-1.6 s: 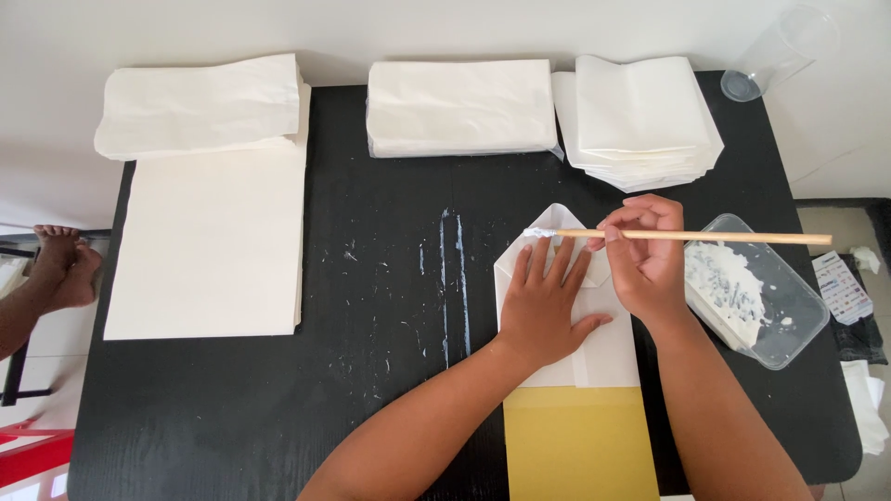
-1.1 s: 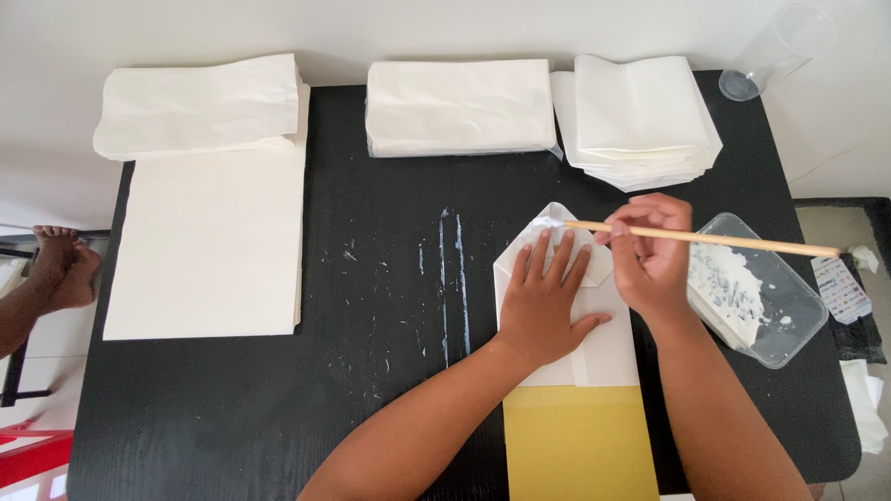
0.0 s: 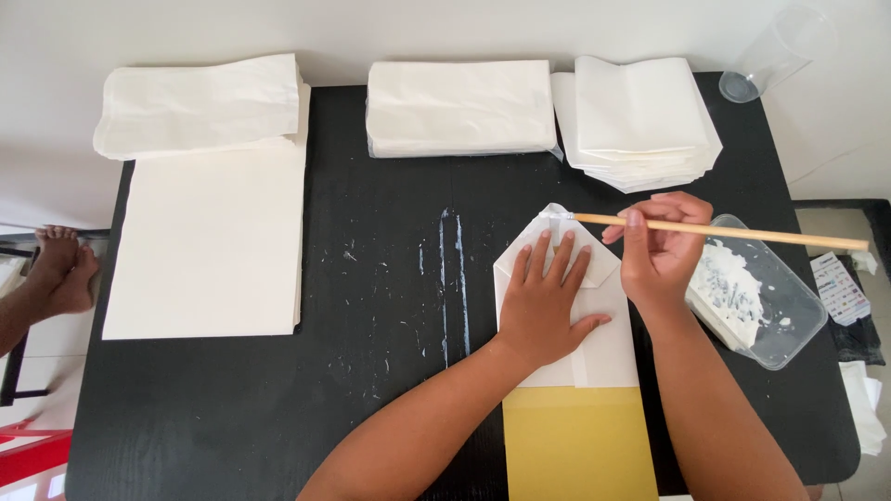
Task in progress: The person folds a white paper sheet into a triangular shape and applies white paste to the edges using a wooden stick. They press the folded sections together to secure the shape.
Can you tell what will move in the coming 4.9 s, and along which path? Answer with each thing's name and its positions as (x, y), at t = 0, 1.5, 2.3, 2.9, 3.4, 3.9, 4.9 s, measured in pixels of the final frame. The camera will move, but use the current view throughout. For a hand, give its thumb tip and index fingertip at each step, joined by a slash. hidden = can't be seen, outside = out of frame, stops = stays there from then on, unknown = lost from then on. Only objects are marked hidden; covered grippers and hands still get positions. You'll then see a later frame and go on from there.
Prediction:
wooden paste stick: (706, 230) (704, 239) (683, 249) (698, 259) (712, 259) (704, 253) (718, 232)
right hand: (630, 214)/(657, 198) (633, 220)/(654, 198) (617, 225)/(646, 199) (624, 230)/(648, 208) (639, 231)/(664, 209) (632, 230)/(654, 206) (642, 220)/(658, 199)

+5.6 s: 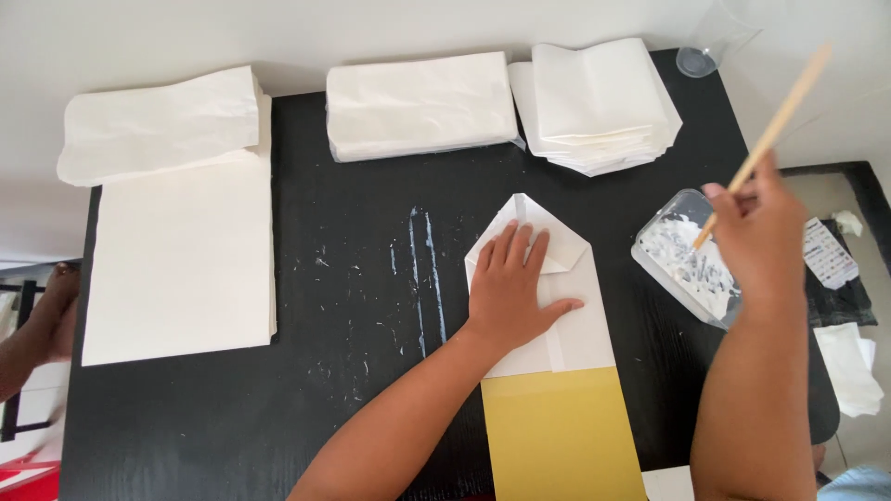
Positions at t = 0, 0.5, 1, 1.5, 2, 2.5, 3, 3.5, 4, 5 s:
wooden paste stick: (762, 146) (732, 152) stops
left hand: (581, 302)/(545, 234) (579, 294)/(544, 234) (528, 262)/(488, 208) (524, 270)/(489, 203) (522, 251)/(503, 205) (516, 241)/(522, 219) (504, 241)/(527, 221) (522, 241)/(528, 227) (524, 242)/(527, 232) (532, 252)/(531, 232)
right hand: (717, 189)/(751, 152) (642, 268)/(703, 176) (558, 267)/(577, 220) (533, 277)/(563, 215) (527, 267)/(548, 205) (533, 256)/(544, 213) (532, 251)/(536, 217) (537, 246)/(539, 225) (544, 232)/(556, 218) (555, 244)/(557, 208)

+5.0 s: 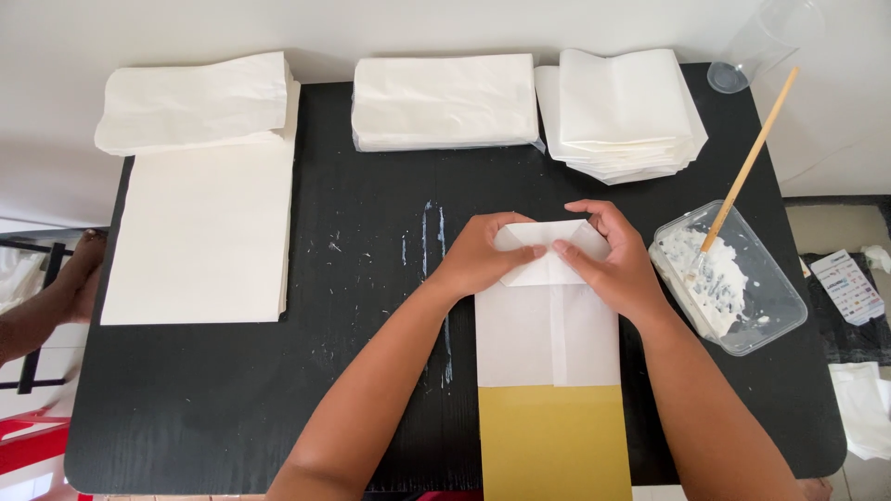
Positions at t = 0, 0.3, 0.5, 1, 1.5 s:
left hand: (541, 251)/(543, 231) (524, 224)/(537, 227) (517, 214)/(535, 227) (545, 243)/(540, 234) (532, 245)/(540, 235)
right hand: (565, 245)/(571, 209) (572, 229)/(573, 208) (595, 219)/(585, 205) (564, 239)/(578, 204) (578, 225)/(577, 205)

